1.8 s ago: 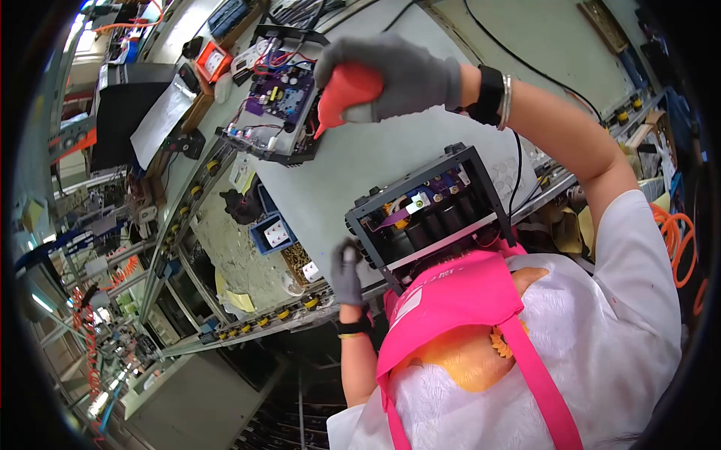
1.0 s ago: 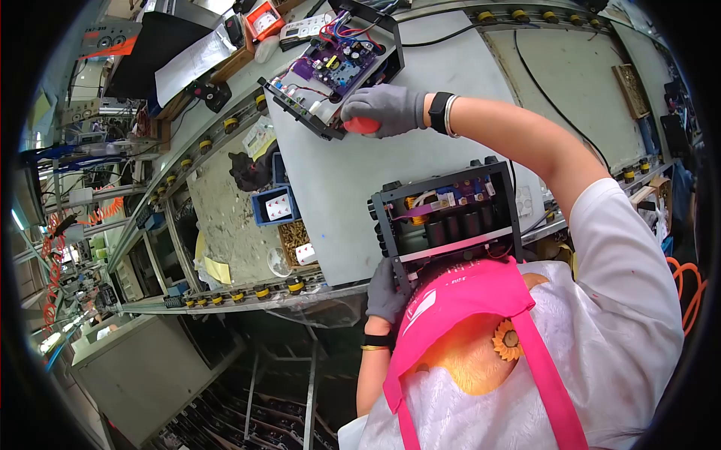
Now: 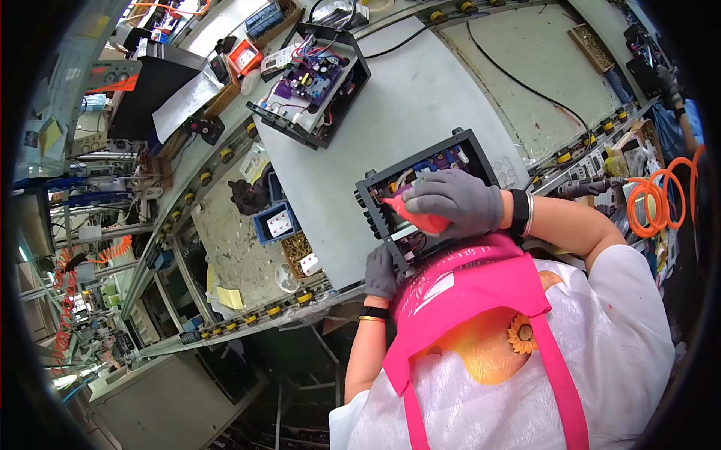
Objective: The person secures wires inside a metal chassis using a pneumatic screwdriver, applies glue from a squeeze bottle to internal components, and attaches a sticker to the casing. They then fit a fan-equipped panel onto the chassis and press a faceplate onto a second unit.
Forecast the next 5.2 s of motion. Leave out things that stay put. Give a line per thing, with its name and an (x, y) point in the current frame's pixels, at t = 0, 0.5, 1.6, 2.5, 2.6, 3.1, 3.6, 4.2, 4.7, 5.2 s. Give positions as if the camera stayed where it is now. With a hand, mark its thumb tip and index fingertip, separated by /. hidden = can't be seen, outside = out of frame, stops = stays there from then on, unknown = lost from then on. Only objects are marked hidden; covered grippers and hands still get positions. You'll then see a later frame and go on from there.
red glue squeeze bottle: (419, 213) (541, 166) (523, 170) (474, 197) (478, 196) (472, 191) (443, 200) (431, 208) (417, 209) (435, 210)
open black chassis with purple circuit board: (426, 197) (449, 164) (450, 159) (427, 159) (426, 161) (422, 161) (422, 162) (429, 154) stops
left hand: (415, 265)/(398, 245) (394, 238)/(384, 221) (392, 235)/(384, 219) (392, 235)/(385, 223) (394, 236)/(385, 225) (392, 237)/(384, 222) (392, 238)/(383, 216) (361, 203)/(368, 185) (361, 205)/(363, 184) (356, 201)/(363, 185)
right hand: (433, 229)/(412, 207) (552, 171)/(566, 143) (533, 174)/(548, 146) (479, 201)/(484, 171) (482, 201)/(487, 170) (480, 192)/(489, 158) (447, 202)/(450, 168) (452, 217)/(457, 187) (437, 216)/(441, 186) (453, 214)/(459, 182)

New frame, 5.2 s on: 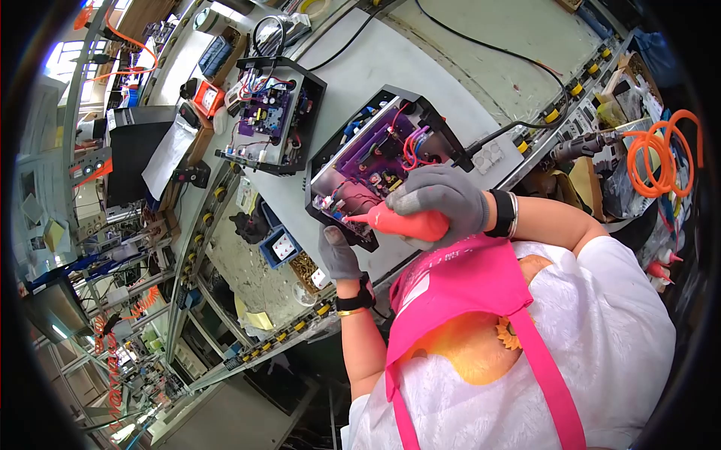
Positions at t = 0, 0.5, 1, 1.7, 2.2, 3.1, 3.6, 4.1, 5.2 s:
red glue squeeze bottle: (406, 222) (401, 228) (423, 218) (425, 213) (602, 212) (639, 289) (630, 268) hidden hidden
open black chassis with purple circuit board: (385, 163) (382, 162) (357, 143) stops
small white sticker sheet: (319, 278) (319, 278) (319, 278) (319, 278) (318, 278) (316, 281) (339, 280) (432, 291) (370, 247)
left hand: (326, 231)/(337, 205) (325, 228)/(335, 206) (301, 216)/(329, 206) (307, 287)/(311, 285) (312, 274)/(309, 276) (307, 273)/(295, 273) (308, 280)/(283, 272) (421, 270)/(394, 244) (384, 246)/(368, 224)
right hand: (412, 233)/(401, 209) (411, 241)/(398, 226) (442, 235)/(425, 222) (431, 230)/(420, 213) (603, 233)/(601, 198) (652, 282)/(656, 287) (658, 238)/(665, 232) (441, 275)/(424, 251) (359, 165)/(356, 162)

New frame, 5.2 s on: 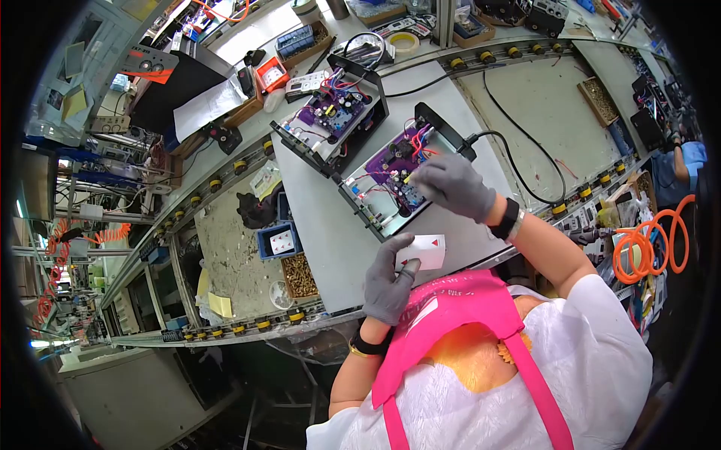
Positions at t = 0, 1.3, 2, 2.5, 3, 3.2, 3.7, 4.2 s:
small white sticker sheet: (421, 252) (433, 269) (428, 269) (411, 263) (390, 274) (387, 270) (376, 285) (363, 264)
round sticker with red triangle: (410, 180) (404, 144) stops
round sticker with red triangle: hidden hidden hidden (400, 273) (379, 288) (371, 291) hidden hidden
left hand: (415, 262)/(409, 239) (429, 273)/(418, 252) (420, 281)/(418, 258) (412, 276)/(404, 250) (396, 286)/(383, 265) (389, 289)/(374, 267) (375, 298)/(363, 280) (361, 280)/(350, 258)
right hand: (422, 187)/(421, 183) (437, 264)/(435, 256) (446, 194)/(447, 188) (433, 259)/(424, 247) (410, 267)/(405, 258) (405, 251)/(399, 248) (316, 102)/(314, 99) (315, 102)/(314, 101)

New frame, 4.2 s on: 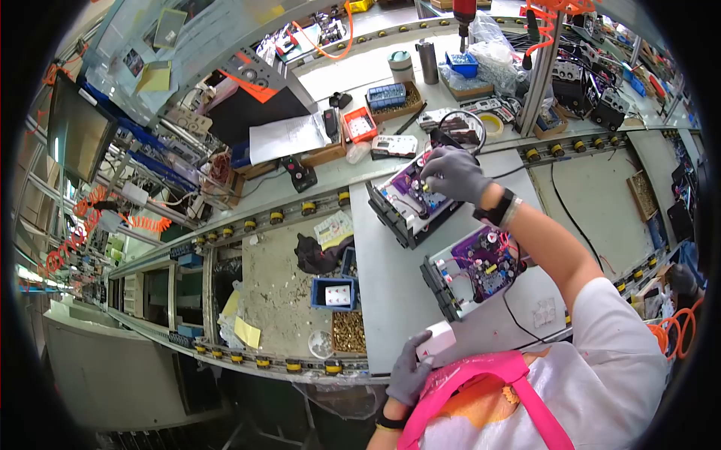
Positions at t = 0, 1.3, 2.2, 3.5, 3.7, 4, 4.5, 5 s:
open black chassis with purple circuit board: (473, 268) (473, 268) (473, 268) (473, 268) (485, 263) (480, 262) (437, 302) (428, 313)
small white sticker sheet: (435, 340) (453, 372) (439, 386) hidden hidden hidden hidden hidden
round sticker with red triangle: hidden hidden hidden hidden hidden hidden (463, 323) (439, 349)
round sticker with red triangle: hidden hidden hidden (507, 343) (528, 329) (537, 297) (497, 208) (467, 204)
left hand: (433, 355)/(426, 334) (455, 374)/(440, 363) (446, 389)/(433, 380) (450, 335)/(420, 316) (467, 317)/(435, 301) (454, 305)/(428, 293) (392, 334)/(383, 327) (379, 346)/(372, 334)
right hand: (431, 182)/(428, 179) (461, 376)/(456, 372) (449, 393)/(449, 388) (509, 346)/(510, 342) (530, 335)/(531, 328) (545, 316)/(544, 294) (495, 206)/(493, 206) (467, 202)/(466, 204)

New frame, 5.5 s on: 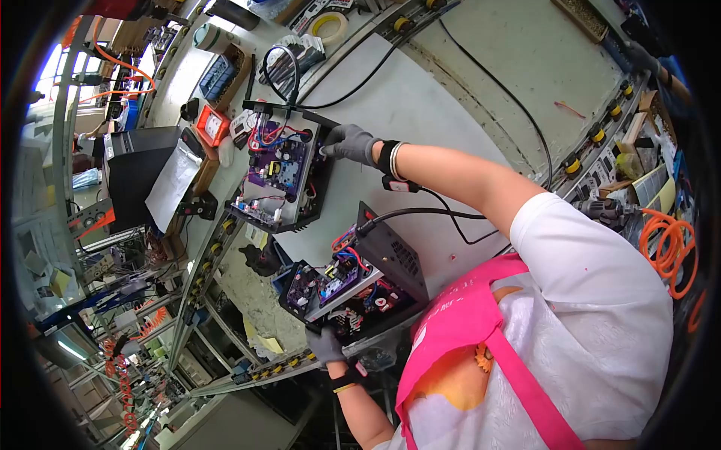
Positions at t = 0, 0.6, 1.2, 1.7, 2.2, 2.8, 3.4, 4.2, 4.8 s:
open black chassis with purple circuit board: (356, 281) (351, 277) (363, 278) (375, 264) (391, 269) (390, 270) (363, 272) stops
yellow label backing strip: hidden hidden hidden hidden hidden hidden (443, 305) (435, 368) (420, 356)
silver rectangular label: hidden hidden hidden hidden hidden hidden (439, 337) (447, 373) (434, 338)
silver rectangular label: hidden hidden hidden hidden hidden hidden (437, 362) (422, 371) (412, 377)
round sticker with red triangle: (381, 303) (371, 292) (386, 264) (370, 249) (382, 251) (393, 255) (382, 251) stops
left hand: (325, 325)/(320, 318) (324, 321)/(316, 315) (332, 305)/(326, 300) (340, 300)/(322, 291) (367, 311)/(329, 312) (409, 301)/(373, 291) (433, 345)/(430, 323) (434, 366)/(420, 352) (395, 373)/(397, 356)
right hand: (323, 153)/(327, 150) (334, 152)/(341, 144) (369, 210)/(368, 189) (500, 279)/(508, 266) (668, 251)/(677, 249) (651, 237)/(654, 231) (457, 375)/(447, 368) (439, 362)/(423, 356) (456, 311)/(444, 308)

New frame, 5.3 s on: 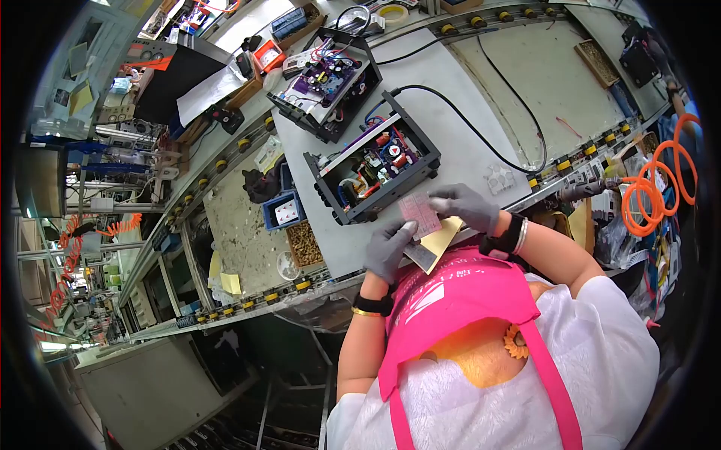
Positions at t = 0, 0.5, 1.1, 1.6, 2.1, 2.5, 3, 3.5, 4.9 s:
yellow label backing strip: (435, 243) (432, 235) (427, 227) (387, 280) (382, 250) (393, 229) (392, 229) (266, 245) (266, 245)
silver rectangular label: (418, 213) (414, 192) (414, 192) hidden hidden hidden hidden hidden hidden
silver rectangular label: (420, 256) (417, 261) (417, 244) (376, 299) (390, 262) (391, 253) (391, 241) (392, 227) hidden
left hand: (413, 225)/(418, 224) (414, 226)/(412, 212) (412, 211)/(406, 190) (369, 293)/(367, 264) (386, 275)/(363, 252) (412, 248)/(390, 236) (404, 261)/(380, 234) (334, 255)/(313, 225) (402, 190)/(389, 181)
right hand: (430, 206)/(422, 202) (419, 189)/(415, 185) (417, 185)/(416, 182) (417, 199)/(409, 195) (411, 230)/(400, 212) (408, 253)/(408, 238) (402, 248)/(403, 240) (394, 217)/(391, 212) (371, 77)/(369, 78)

